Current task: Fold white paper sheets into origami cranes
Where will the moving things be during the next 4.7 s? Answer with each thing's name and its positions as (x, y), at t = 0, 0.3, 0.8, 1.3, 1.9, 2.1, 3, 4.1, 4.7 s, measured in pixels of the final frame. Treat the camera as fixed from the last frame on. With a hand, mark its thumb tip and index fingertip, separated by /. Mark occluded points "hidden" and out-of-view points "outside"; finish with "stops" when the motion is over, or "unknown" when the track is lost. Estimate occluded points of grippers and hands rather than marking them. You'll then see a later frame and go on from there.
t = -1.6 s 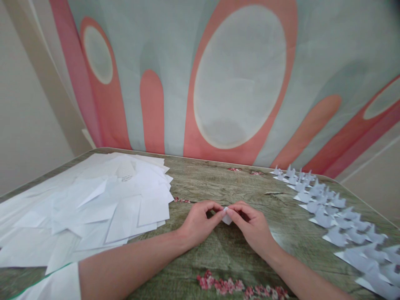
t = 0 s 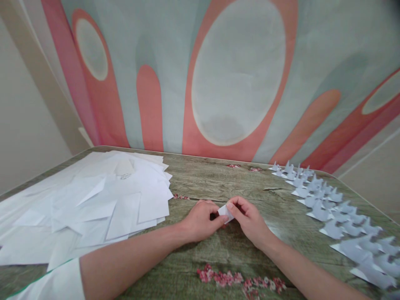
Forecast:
small folded white paper: (226, 213) (226, 208) (224, 208) (224, 208) (225, 211) (227, 213) (223, 212) (226, 203) (225, 206)
left hand: (227, 218)/(220, 227) (225, 212)/(222, 222) (224, 206)/(222, 215) (223, 204)/(221, 217) (224, 216)/(218, 222) (225, 212)/(218, 222) (217, 207)/(220, 206) (218, 214)/(227, 205) (223, 209)/(224, 209)
right hand: (229, 205)/(230, 211) (231, 203)/(229, 210) (229, 205)/(235, 217) (230, 207)/(235, 216) (230, 206)/(230, 211) (231, 206)/(231, 211) (229, 207)/(231, 208) (231, 202)/(227, 201) (231, 205)/(226, 205)

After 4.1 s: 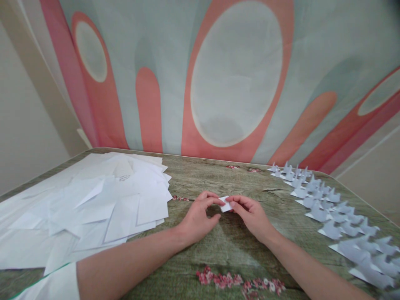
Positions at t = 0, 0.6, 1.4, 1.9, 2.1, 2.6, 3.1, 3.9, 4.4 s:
left hand: (217, 215)/(226, 206) (222, 210)/(223, 210) (221, 209)/(222, 212) (223, 220)/(224, 212) (223, 221)/(222, 215) (224, 223)/(226, 208) (221, 223)/(221, 209) (222, 224)/(223, 212) (222, 222)/(224, 211)
right hand: (231, 203)/(227, 203) (231, 206)/(225, 206) (231, 210)/(225, 209) (228, 212)/(224, 213) (227, 215)/(226, 216) (228, 211)/(226, 210) (230, 212)/(228, 209) (234, 215)/(230, 213) (234, 213)/(231, 215)

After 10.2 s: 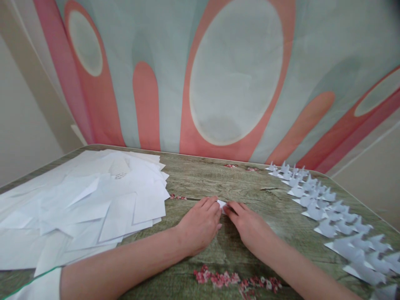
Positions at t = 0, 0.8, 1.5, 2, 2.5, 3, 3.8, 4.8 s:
left hand: (223, 226)/(222, 210) (214, 214)/(214, 213) (221, 222)/(224, 210) (215, 209)/(223, 204) (215, 212)/(224, 202) (216, 213)/(221, 213) (217, 215)/(220, 216) (219, 209)/(219, 212)
right hand: (236, 217)/(224, 212) (234, 216)/(227, 212) (237, 217)/(227, 212) (238, 218)/(225, 209) (231, 217)/(226, 213) (229, 214)/(218, 212) stops

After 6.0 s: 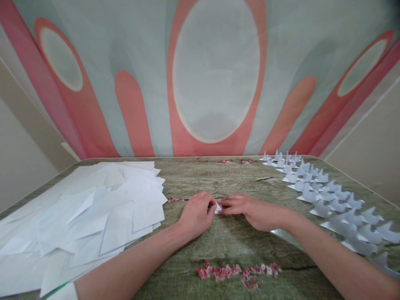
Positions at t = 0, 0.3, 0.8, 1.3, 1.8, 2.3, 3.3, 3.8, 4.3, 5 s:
left hand: (213, 206)/(215, 208) (214, 206)/(215, 208) (214, 206)/(216, 204) (211, 204)/(217, 205) (210, 204)/(216, 206) (216, 222)/(220, 207) (212, 219)/(214, 205) (215, 222)/(218, 207) (214, 210)/(217, 209) (213, 211)/(214, 202)
right hand: (246, 214)/(218, 214) (245, 215)/(218, 216) (246, 216)/(218, 218) (246, 215)/(218, 217) (244, 220)/(216, 214) (241, 221)/(216, 213) (241, 221)/(217, 216) (240, 221)/(217, 216) (236, 218)/(218, 218) (221, 209)/(221, 208)

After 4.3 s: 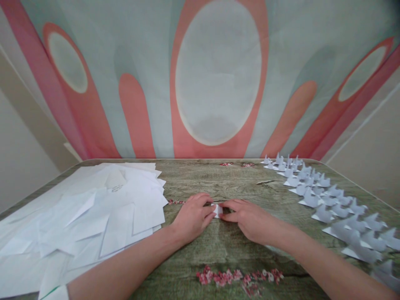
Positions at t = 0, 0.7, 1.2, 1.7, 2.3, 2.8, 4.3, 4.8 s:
right hand: (238, 221)/(219, 221) (223, 212)/(222, 211) (222, 214)/(221, 210) (220, 213)/(221, 210) (220, 217)/(222, 221) (225, 211)/(226, 217) stops

